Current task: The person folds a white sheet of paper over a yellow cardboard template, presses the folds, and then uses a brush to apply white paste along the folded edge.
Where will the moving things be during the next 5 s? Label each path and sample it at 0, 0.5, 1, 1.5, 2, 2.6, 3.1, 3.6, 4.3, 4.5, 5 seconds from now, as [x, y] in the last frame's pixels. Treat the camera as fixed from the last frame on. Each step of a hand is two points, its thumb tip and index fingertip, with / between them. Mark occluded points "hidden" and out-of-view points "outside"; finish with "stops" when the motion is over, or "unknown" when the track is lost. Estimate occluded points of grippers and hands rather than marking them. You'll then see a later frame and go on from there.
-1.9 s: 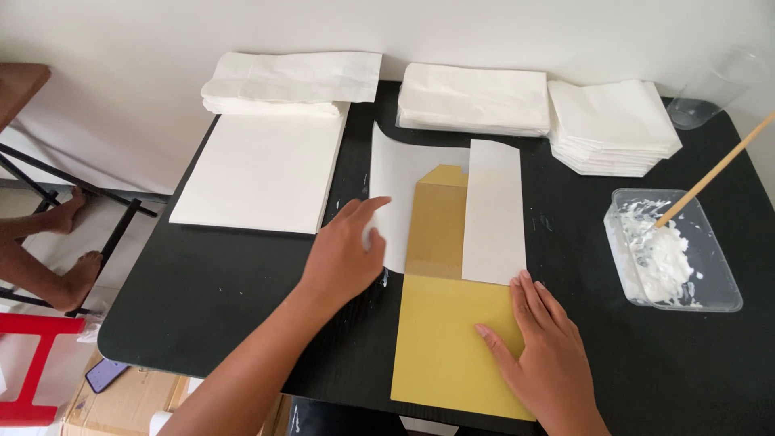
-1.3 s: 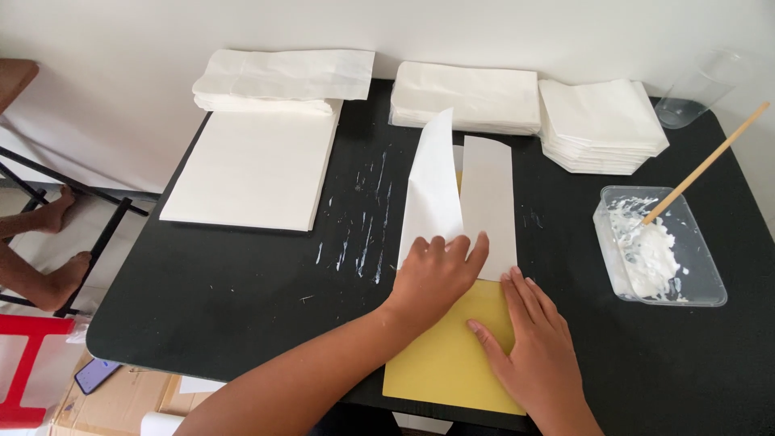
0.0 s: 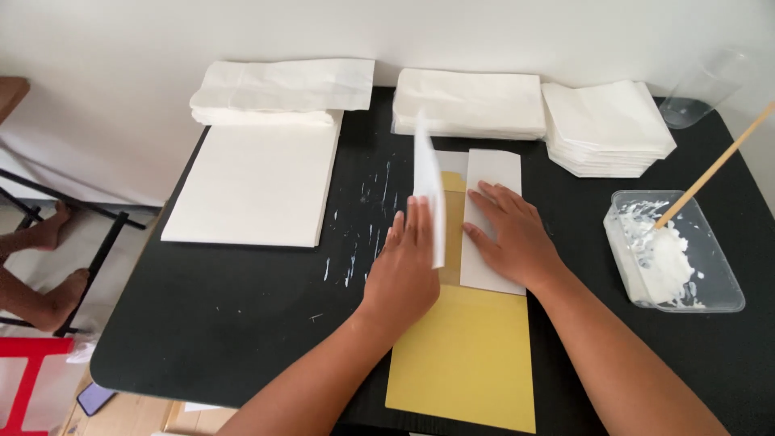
white paper sheet: [467, 216] [448, 216] [449, 215] [446, 214] [464, 220] [472, 219] [472, 215] stops
left hand: [419, 263]/[425, 205] [387, 176]/[355, 169] [381, 188]/[366, 169] [372, 192]/[370, 177] [449, 193]/[425, 145] [475, 206]/[460, 171] [433, 225]/[443, 189] [450, 265]/[451, 242] [475, 262]/[468, 226] [477, 262]/[469, 225] [499, 278]/[485, 227]
right hand: [468, 226]/[470, 197] [470, 226]/[471, 197] [472, 227]/[469, 197] [472, 228]/[469, 197] [471, 228]/[472, 201] [500, 221]/[486, 204] [490, 216]/[487, 206] [484, 212]/[483, 192] [492, 212]/[482, 193] [494, 213]/[481, 197] [493, 213]/[475, 194]

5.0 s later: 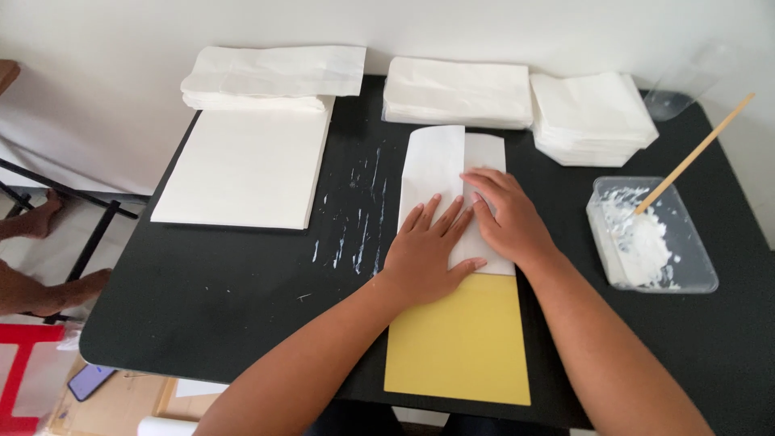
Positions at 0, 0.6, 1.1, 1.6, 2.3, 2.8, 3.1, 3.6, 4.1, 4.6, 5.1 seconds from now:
white paper sheet: [455, 199] [449, 201] [444, 204] [444, 200] [445, 200] [447, 199] [450, 202] [469, 207] [491, 226] stops
yellow cardboard template: [457, 287] [457, 287] [457, 287] [457, 287] [457, 287] [457, 287] [454, 289] [481, 297] [495, 319] stops
left hand: [480, 261]/[468, 213] [477, 261]/[461, 214] [472, 255]/[461, 211] [470, 257]/[461, 213] [471, 255]/[462, 205] [477, 293]/[458, 207] [439, 240]/[452, 212] [463, 260]/[469, 230] [477, 279]/[485, 249] [484, 279]/[490, 247] [494, 285]/[489, 220]
right hand: [475, 199]/[458, 181] [428, 170]/[422, 149] [397, 151]/[386, 140] [381, 189]/[383, 135] [395, 126]/[402, 74] [451, 178]/[444, 177] [458, 203]/[451, 192] [465, 192]/[457, 179] [516, 222]/[504, 193] [503, 241]/[496, 208] [499, 249]/[492, 214]

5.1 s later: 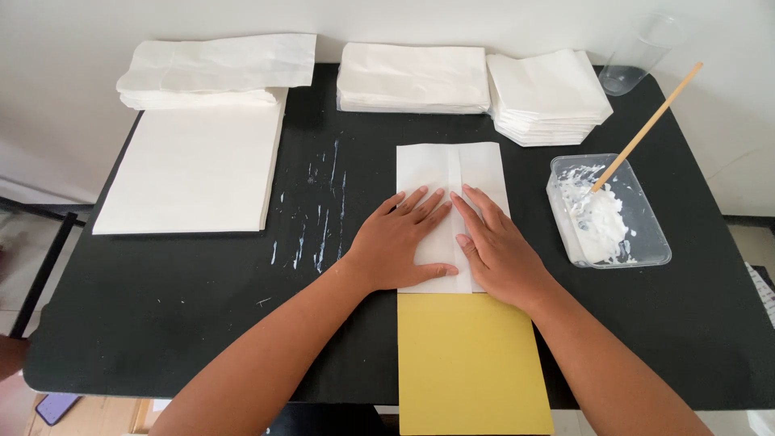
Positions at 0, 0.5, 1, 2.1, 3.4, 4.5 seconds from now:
white paper sheet: [454, 216] [454, 215] [454, 215] [455, 215] [446, 210] [427, 218]
left hand: [457, 271]/[450, 204] [451, 209]/[449, 173] [450, 190]/[448, 157] [423, 187]/[416, 162] [342, 201]/[357, 185] [353, 208]/[349, 176]
right hand: [460, 234]/[452, 199] [460, 235]/[455, 205] [462, 232]/[455, 202] [465, 231]/[455, 203] [471, 216]/[461, 185] [667, 125]/[649, 115]

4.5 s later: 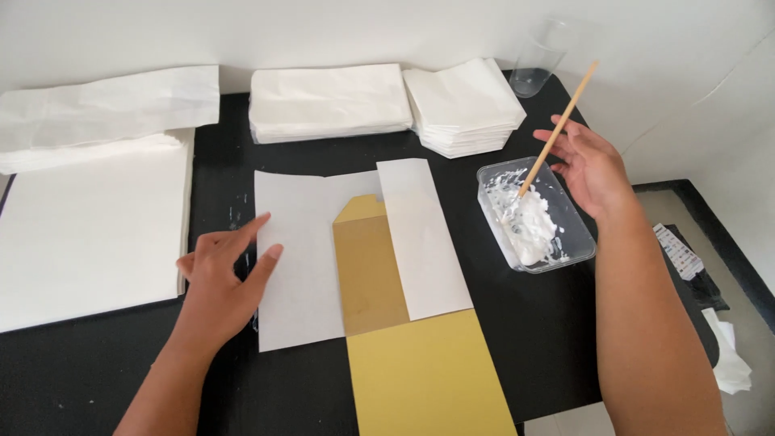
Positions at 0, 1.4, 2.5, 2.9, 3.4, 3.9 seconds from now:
long wooden-handled brush: [556, 133] [647, 134] [642, 141] [640, 131] [637, 132] [642, 136]
left hand: [278, 254]/[270, 218] [273, 250]/[280, 237] stops
right hand: [569, 128]/[554, 119] [643, 119]/[636, 131] [665, 117]/[653, 130] [637, 122]/[632, 133] [614, 126]/[614, 137] [613, 132]/[607, 138]

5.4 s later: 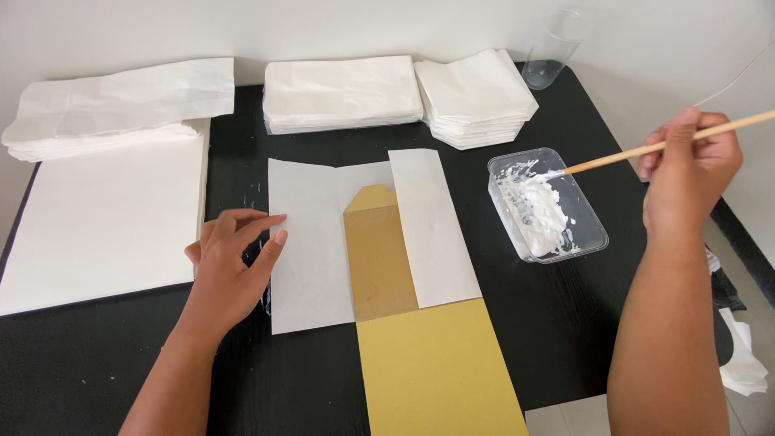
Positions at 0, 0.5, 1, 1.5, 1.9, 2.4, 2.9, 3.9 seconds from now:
long wooden-handled brush: [666, 145] [626, 145] [489, 138] [334, 129] [297, 168] [286, 190] [290, 174] [287, 188]
left hand: [281, 236]/[288, 222] [265, 229]/[258, 201] [310, 277]/[311, 265] [433, 364]/[404, 273] [431, 357]/[396, 277] stops
right hand: [683, 108]/[674, 130] [670, 122]/[666, 128] [534, 100]/[527, 105] [321, 122]/[337, 107] [279, 197]/[282, 177] [267, 214]/[269, 197] [268, 199]/[278, 180] [265, 204]/[276, 189]

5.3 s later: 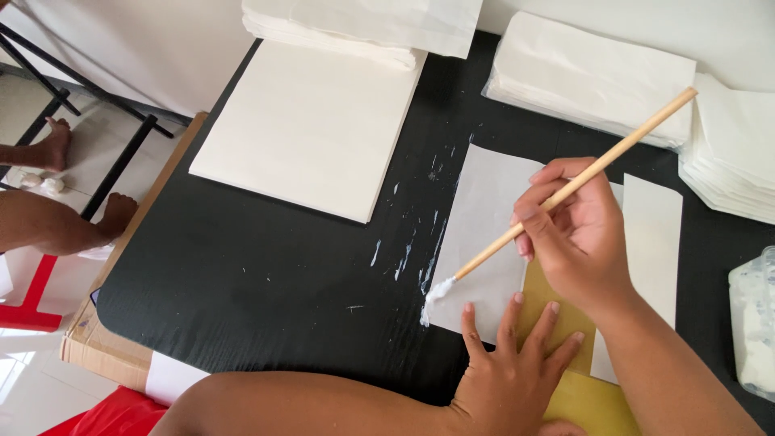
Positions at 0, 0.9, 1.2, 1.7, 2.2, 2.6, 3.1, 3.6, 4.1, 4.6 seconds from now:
long wooden-handled brush: [566, 191] [600, 185] [607, 182] [594, 189] [584, 173] [594, 179] [610, 172] [630, 162] [584, 164] [602, 153]
right hand: [527, 201]/[544, 184] [553, 201]/[561, 182] [555, 198]/[566, 181] [553, 200]/[562, 182] [543, 179]/[563, 166] [562, 186]/[567, 170] [568, 180]/[578, 168] [588, 161]/[601, 146] [560, 155]/[568, 166] [576, 149]/[580, 158]

